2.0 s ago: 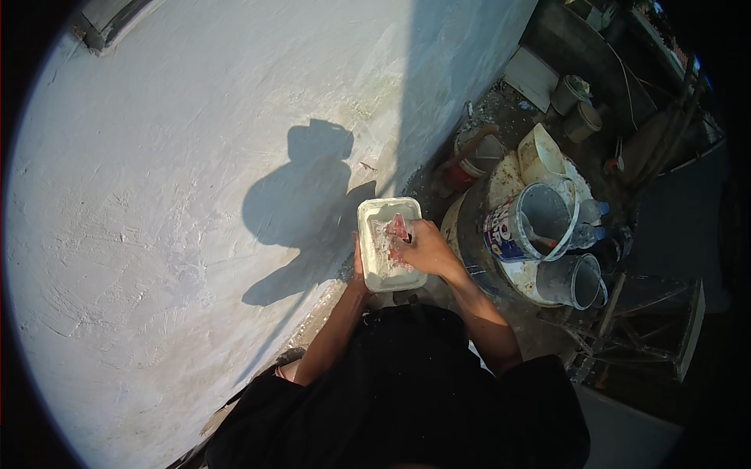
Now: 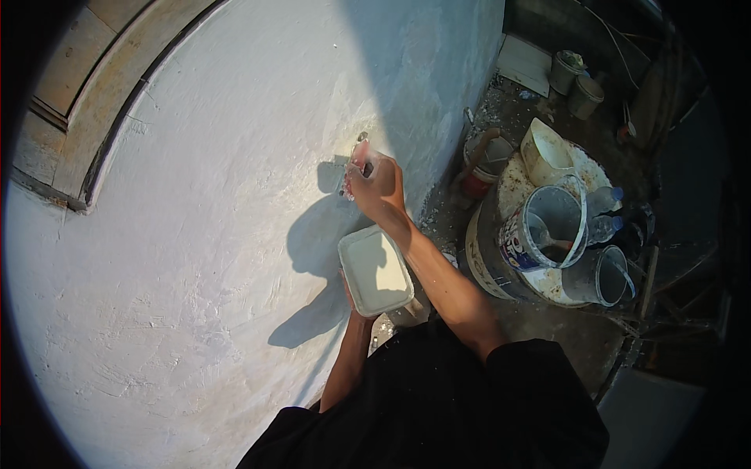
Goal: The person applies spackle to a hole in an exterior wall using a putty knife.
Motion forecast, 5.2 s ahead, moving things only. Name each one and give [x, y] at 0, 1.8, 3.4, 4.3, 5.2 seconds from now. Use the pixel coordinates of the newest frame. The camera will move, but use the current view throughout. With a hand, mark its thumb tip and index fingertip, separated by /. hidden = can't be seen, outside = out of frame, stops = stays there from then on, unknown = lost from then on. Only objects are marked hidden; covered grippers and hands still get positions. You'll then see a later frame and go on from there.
white rectangular spackle tub: hidden hidden [356, 295] [351, 316] [356, 297]
red putty knife: [357, 164] [362, 172] [372, 171] [289, 198] [377, 168]
right hand: [354, 166]/[358, 173] [356, 179]/[352, 181] [368, 179]/[364, 178] [293, 228]/[298, 223] [378, 180]/[378, 164]

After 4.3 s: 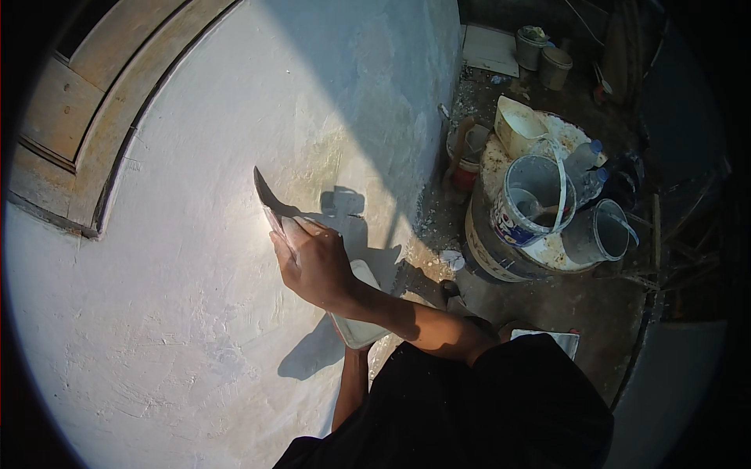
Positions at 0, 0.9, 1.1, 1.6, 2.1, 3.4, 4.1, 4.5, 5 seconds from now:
white rectangular spackle tub: [359, 321] [362, 302] [363, 302] [369, 302] [369, 303] [368, 315] [371, 309] stops
red putty knife: [273, 212] [356, 176] [354, 176] [345, 178] [332, 182] [334, 213] [352, 164] [330, 162] [322, 199]
left hand: [347, 301]/[367, 289] [330, 306]/[364, 281] [333, 304]/[368, 279] [338, 304]/[372, 280] [337, 304]/[368, 282] [334, 313]/[370, 287] unknown
right hand: [282, 239]/[285, 233] [359, 187]/[357, 172] [356, 187]/[355, 171] [349, 189]/[344, 175] [334, 194]/[328, 178] [341, 226]/[342, 212] [355, 170]/[354, 159] [334, 167]/[326, 156] [331, 214]/[333, 201]

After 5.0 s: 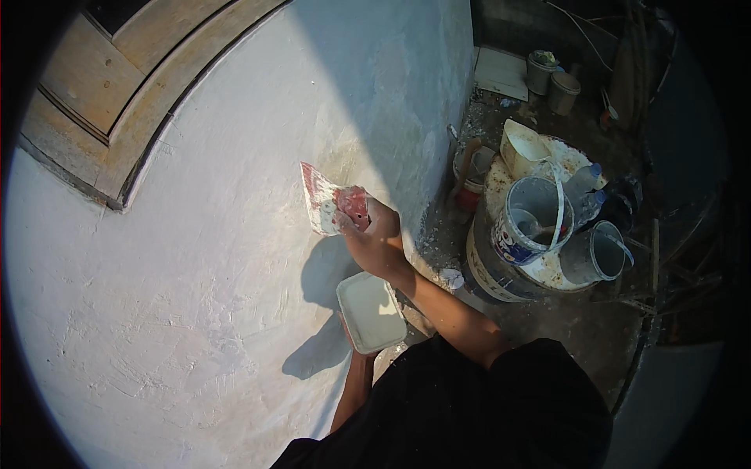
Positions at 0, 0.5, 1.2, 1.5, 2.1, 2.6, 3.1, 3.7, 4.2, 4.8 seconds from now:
white rectangular spackle tub: [371, 312] [376, 297] [387, 298] [387, 299] [391, 300] [398, 296] [399, 294] [386, 293] [377, 302] [372, 307]
red putty knife: [332, 204] [397, 296] [426, 293] [427, 293] [415, 261] [412, 273] [408, 272] [393, 225] [320, 156] [371, 184]
left hand: [342, 307]/[377, 286] [342, 293]/[377, 271] [349, 290]/[384, 267] [349, 291]/[385, 264] [349, 295]/[381, 275] [359, 294]/[387, 275] [360, 294]/[389, 278] [348, 291]/[380, 270] [342, 302]/[368, 284] [334, 312]/[360, 293]
right hand: [339, 218]/[342, 207] [425, 309]/[406, 307] [457, 301]/[442, 303] [457, 300]/[441, 302] [437, 265]/[421, 258] [420, 276]/[421, 272] [411, 280]/[419, 277] [403, 226]/[398, 221] [307, 176]/[317, 179] [371, 186]/[375, 191]

